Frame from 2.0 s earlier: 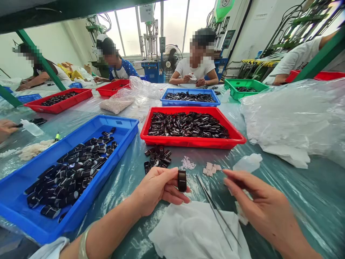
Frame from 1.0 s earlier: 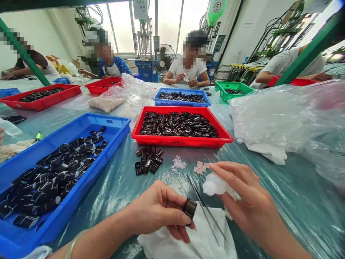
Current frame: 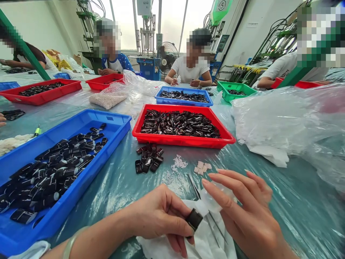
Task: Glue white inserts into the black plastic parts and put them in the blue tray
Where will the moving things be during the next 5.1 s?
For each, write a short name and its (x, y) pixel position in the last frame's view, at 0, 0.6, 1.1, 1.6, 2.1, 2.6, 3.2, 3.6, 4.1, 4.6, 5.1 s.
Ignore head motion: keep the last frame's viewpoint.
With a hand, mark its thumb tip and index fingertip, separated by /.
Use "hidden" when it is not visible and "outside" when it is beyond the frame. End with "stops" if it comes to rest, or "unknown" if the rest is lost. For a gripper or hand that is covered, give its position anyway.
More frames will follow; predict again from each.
black plastic part: (194, 219) (194, 221) (194, 223) (195, 225) (195, 226) (197, 227) (196, 225) (193, 227) (191, 212) (186, 199) (187, 202)
translucent glue bottle: (213, 199) (214, 201) (216, 203) (217, 204) (217, 205) (218, 206) (214, 201) (236, 163) stops
left hand: (195, 232)/(202, 239) (195, 234)/(201, 241) (195, 235)/(201, 241) (197, 237)/(205, 244) (196, 240)/(202, 246) (195, 241)/(201, 251) (196, 240)/(204, 243) (196, 240)/(206, 228) (198, 226)/(202, 222) (196, 208)/(196, 213) (196, 203)/(195, 218)
right hand: (225, 192)/(203, 186) (227, 191)/(205, 190) (225, 194)/(204, 193) (224, 201)/(203, 195) (224, 198)/(203, 194) (225, 196)/(203, 193) (226, 190)/(204, 188) (222, 167)/(225, 159) (225, 162)/(230, 157) (224, 173)/(218, 172) (207, 172)/(204, 175)

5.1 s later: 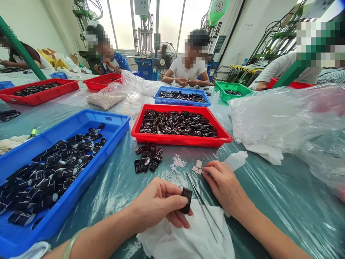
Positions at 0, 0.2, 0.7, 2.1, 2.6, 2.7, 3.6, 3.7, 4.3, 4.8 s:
black plastic part: (186, 200) (186, 200) (191, 208) (188, 211) (187, 208) (186, 208) (185, 200) (186, 201) (187, 208) (184, 204)
small white insert: hidden (202, 173) (198, 191) (191, 202) (189, 201) (189, 200) (187, 190) (188, 193) (191, 203) (190, 200)
left hand: (195, 201)/(194, 215) (189, 191)/(192, 211) (198, 210)/(198, 223) (188, 216)/(188, 226) (187, 214)/(187, 224) (188, 210)/(187, 220) (187, 208)/(191, 215) (188, 211)/(192, 216) (184, 216)/(180, 224) (179, 211)/(172, 218)
right hand: (206, 170)/(202, 174) (208, 173)/(202, 173) (200, 192)/(197, 189) (196, 205)/(185, 206) (194, 206)/(184, 208) (195, 201)/(185, 203) (186, 190)/(184, 200) (190, 189)/(186, 196) (199, 199)/(191, 205) (198, 202)/(188, 201)

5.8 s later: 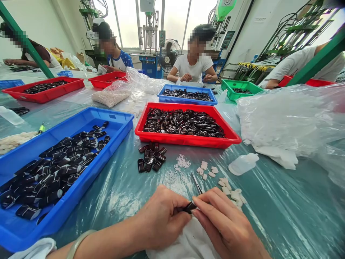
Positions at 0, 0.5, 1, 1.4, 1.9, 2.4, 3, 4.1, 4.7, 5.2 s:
black plastic part: (189, 208) (193, 207) (194, 211) (194, 209) (194, 214) (190, 211) (177, 191) hidden hidden hidden
small white insert: (195, 201) (196, 200) (197, 197) (195, 194) hidden hidden hidden hidden hidden hidden
black plastic part: hidden hidden hidden hidden hidden hidden hidden hidden (187, 214) (193, 207)
left hand: (183, 215)/(176, 223) (192, 221)/(196, 227) (196, 203)/(198, 225) (199, 203)/(202, 224) (200, 207)/(195, 225) (192, 205)/(187, 220) (178, 188)/(174, 207) (141, 164)/(144, 170) (188, 205)/(198, 214) (196, 188)/(193, 208)
right hand: (200, 207)/(190, 204) (203, 208)/(196, 198) (204, 212)/(198, 195) (197, 220)/(195, 195) (193, 212)/(194, 205) unknown

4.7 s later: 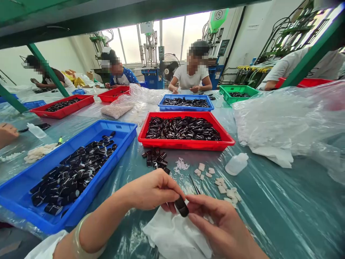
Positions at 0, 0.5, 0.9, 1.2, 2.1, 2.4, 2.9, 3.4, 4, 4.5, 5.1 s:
metal tweezers: (195, 186) (195, 186) (195, 186) (206, 206) (214, 199) (231, 190) (242, 186) (243, 192) (253, 204) (251, 215) (255, 203)
black plastic part: (181, 206) (186, 200) (187, 200) (184, 194) (185, 199) (185, 200) (191, 213) (192, 216) (189, 213) (189, 212) (189, 210)
left hand: (181, 197)/(190, 205) (188, 183)/(188, 201) (189, 184)/(189, 204) (190, 187)/(188, 202) (192, 193)/(191, 206) (193, 194)/(193, 206) (195, 213)/(201, 217) (195, 216)/(204, 221) (192, 210)/(201, 220) (191, 209)/(201, 219) (193, 208)/(203, 215)
right hand: (190, 213)/(182, 199) (188, 206)/(189, 190) (189, 207)/(189, 189) (196, 195)/(196, 192) (204, 191)/(203, 187) (220, 177)/(226, 181) (217, 182)/(218, 180) (208, 195)/(212, 187) (208, 201)/(211, 194) (215, 201)/(213, 198) (207, 195)/(205, 191)

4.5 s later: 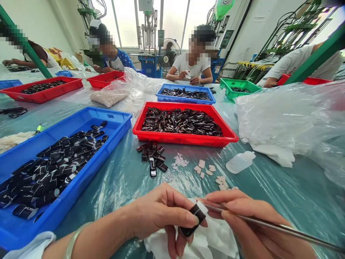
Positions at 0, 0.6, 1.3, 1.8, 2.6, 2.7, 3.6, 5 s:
metal tweezers: (264, 224) (264, 208) (232, 179) (223, 184) (223, 185) (223, 185) (226, 188) (228, 184)
black plastic part: (193, 220) (193, 218) (195, 214) (199, 219) (200, 220) stops
left hand: (196, 218)/(206, 228) (198, 217)/(209, 224) (197, 196)/(208, 217) (198, 240)/(213, 218) (204, 240)/(217, 220) (206, 242)/(217, 221) (209, 241)/(214, 227) (211, 242)/(220, 223)
right hand: (228, 212)/(229, 211) (216, 201)/(213, 196) (217, 180)/(220, 173) (209, 187)/(213, 181) (209, 191)/(212, 184) (209, 190)/(212, 185) (211, 193)/(213, 195) (211, 192)/(211, 192)

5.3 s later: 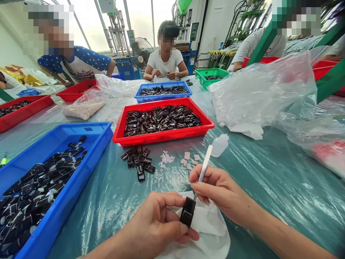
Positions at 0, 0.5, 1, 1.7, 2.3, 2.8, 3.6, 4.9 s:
metal tweezers: (204, 171) (203, 171) (203, 172) (204, 171) (196, 188) (180, 181) stops
black plastic part: (188, 212) (188, 212) (187, 212) (187, 212) (186, 223) (184, 221) (181, 206) (182, 206)
left hand: (195, 232)/(205, 209) (195, 230)/(204, 209) (195, 231)/(205, 210) (195, 230)/(205, 212) (197, 232)/(203, 223) (193, 220)/(202, 215) (188, 220)/(198, 217) (192, 218)/(198, 224)
right hand: (191, 184)/(193, 183) (191, 185)/(194, 183) (190, 185)/(194, 185) (191, 181)/(193, 182) (192, 194)/(209, 203) (194, 211)/(177, 205) (192, 209)/(183, 205) (192, 198)/(189, 204)

